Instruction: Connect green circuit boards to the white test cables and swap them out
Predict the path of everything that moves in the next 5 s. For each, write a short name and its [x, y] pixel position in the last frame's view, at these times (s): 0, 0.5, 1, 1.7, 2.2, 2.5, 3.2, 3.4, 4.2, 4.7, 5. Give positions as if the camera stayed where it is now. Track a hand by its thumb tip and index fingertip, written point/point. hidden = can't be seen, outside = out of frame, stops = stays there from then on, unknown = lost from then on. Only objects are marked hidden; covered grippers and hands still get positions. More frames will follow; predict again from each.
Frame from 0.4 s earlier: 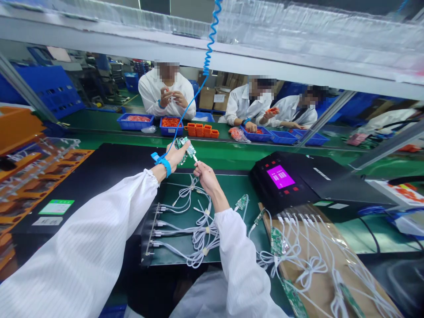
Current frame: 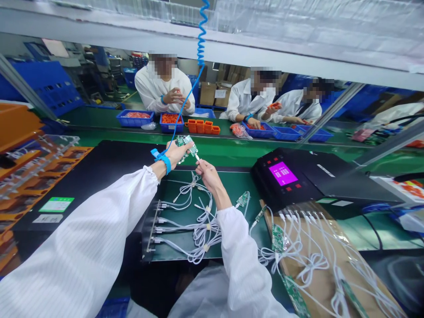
bunch of green circuit boards: [187, 146] [191, 150] [194, 148] [199, 159] [199, 158] [199, 157] [201, 161] [200, 161] [201, 158] [185, 151] [185, 160]
white test cable: [193, 184] [194, 185] [195, 185] [198, 185] [199, 187] [198, 186] [196, 187] [195, 187] [194, 187] [190, 189] [188, 191]
left hand: [194, 143]/[190, 147] [197, 147]/[194, 150] [199, 150]/[194, 149] [201, 162]/[202, 161] [200, 162]/[202, 161] [201, 161]/[202, 160] [200, 162]/[202, 162] [200, 162]/[201, 163] [202, 160]/[200, 166] [194, 157]/[189, 154] [192, 154]/[189, 152]
right hand: [199, 157]/[197, 164] [202, 160]/[198, 166] [197, 169]/[201, 169] [202, 167]/[200, 167] [205, 167]/[202, 162] [206, 166]/[202, 162] [205, 164]/[201, 164] [204, 164]/[200, 165] [206, 162]/[203, 162] [185, 163]/[184, 164] [181, 175]/[179, 172]

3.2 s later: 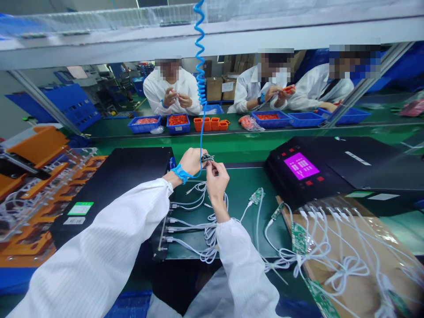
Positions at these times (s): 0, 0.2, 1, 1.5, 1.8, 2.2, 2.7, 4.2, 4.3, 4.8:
bunch of green circuit boards: [205, 159] [204, 159] [205, 157] [189, 151] [189, 160] [189, 160] [188, 156] [196, 155] stops
left hand: [205, 161]/[206, 161] [205, 161]/[206, 162] [206, 158]/[204, 164] [198, 156]/[193, 154] [196, 153]/[192, 151] [194, 154]/[192, 150] [194, 148]/[192, 147] [206, 150]/[202, 153] stops
right hand: [209, 162]/[205, 162] [208, 162]/[205, 164] [209, 160]/[208, 161] [191, 163]/[190, 163] [189, 174]/[186, 171] [195, 187]/[191, 183] [196, 179]/[194, 179] [206, 171]/[207, 166] [206, 173]/[210, 169] [207, 172]/[207, 175]

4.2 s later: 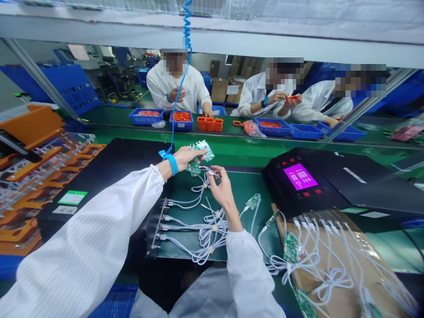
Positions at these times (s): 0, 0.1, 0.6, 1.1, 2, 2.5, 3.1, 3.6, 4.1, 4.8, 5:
bunch of green circuit boards: [200, 155] [200, 155] [201, 155] [204, 154] [206, 151] [205, 153] [204, 148] [212, 159] [213, 161] [213, 162] [215, 164]
left hand: [211, 150]/[206, 153] [211, 151]/[206, 153] [212, 152]/[207, 154] [212, 152]/[208, 153] [214, 154]/[207, 155] [211, 157]/[204, 157] [210, 150]/[204, 147] [217, 162]/[216, 160] [216, 164]/[216, 162] [216, 165]/[213, 165] [213, 164]/[213, 165]
right hand: [208, 172]/[209, 167] [208, 174]/[212, 170] [209, 173]/[209, 176] [213, 170]/[209, 171] [212, 170]/[208, 176] [208, 171]/[205, 177] [233, 175]/[228, 170] [224, 171]/[220, 164] [224, 167]/[223, 161] [225, 165]/[221, 164] [225, 166]/[221, 165]

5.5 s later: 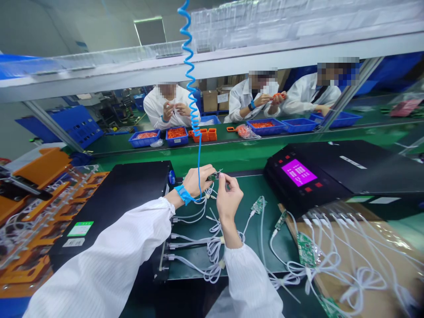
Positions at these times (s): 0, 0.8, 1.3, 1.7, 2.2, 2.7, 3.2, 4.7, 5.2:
bunch of green circuit boards: [215, 175] [220, 178] [219, 179] [218, 179] [192, 172] [190, 173] [192, 171] [206, 174] [207, 174]
white test cable: [206, 196] [205, 199] [201, 206] [201, 207] [204, 197] [200, 202] [201, 201] [206, 196] [206, 196]
white test cable: [219, 224] [219, 224] [219, 224] [219, 224] [219, 224] [221, 202] [225, 199] [223, 222] [223, 222]
left hand: [212, 177]/[215, 178] [216, 178]/[223, 176] [216, 180]/[222, 178] [215, 179]/[222, 178] [205, 157]/[201, 162] [198, 149]/[194, 161] [199, 151]/[194, 160] [210, 179]/[208, 168] [210, 178]/[209, 168]
right hand: [223, 175]/[219, 175] [227, 176]/[225, 175] [227, 176]/[224, 175] [224, 176]/[223, 175] [230, 169]/[231, 167] [196, 177]/[193, 169] [197, 182]/[194, 171] [223, 192]/[219, 195] [224, 192]/[220, 195]

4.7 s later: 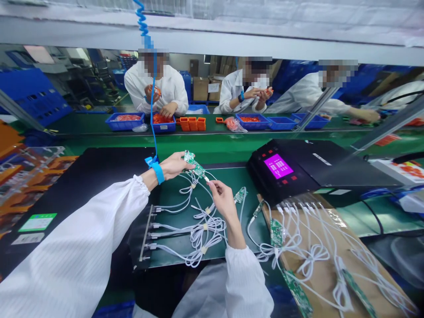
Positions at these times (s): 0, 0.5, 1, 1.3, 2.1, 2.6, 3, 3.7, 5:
bunch of green circuit boards: [193, 163] [194, 163] [194, 168] [195, 167] [197, 167] [201, 166] [201, 166] [201, 167] [207, 169]
white test cable: [208, 210] [208, 210] [208, 210] [208, 210] [211, 200] [208, 210] stops
left hand: [197, 168]/[196, 157] [198, 167]/[197, 157] [202, 175]/[198, 163] [204, 173]/[199, 161] [206, 171]/[199, 166] [208, 173]/[204, 167] [209, 173]/[203, 165] [209, 170]/[201, 169] [216, 176]/[209, 172]
right hand: [209, 181]/[205, 185] [211, 181]/[206, 184] [210, 185]/[205, 187] [212, 183]/[206, 185] [200, 206]/[196, 204] [226, 219]/[228, 218] [233, 240]/[232, 236] [234, 244]/[232, 246] [222, 190]/[221, 183]

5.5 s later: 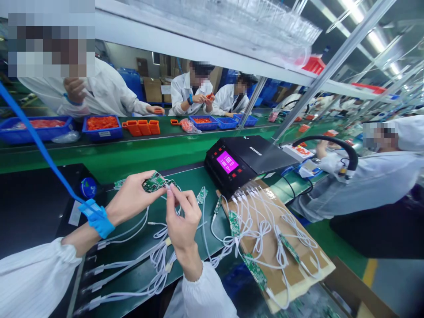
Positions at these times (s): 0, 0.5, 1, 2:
white test cable: [140, 223] [139, 224] [134, 228] [134, 229]

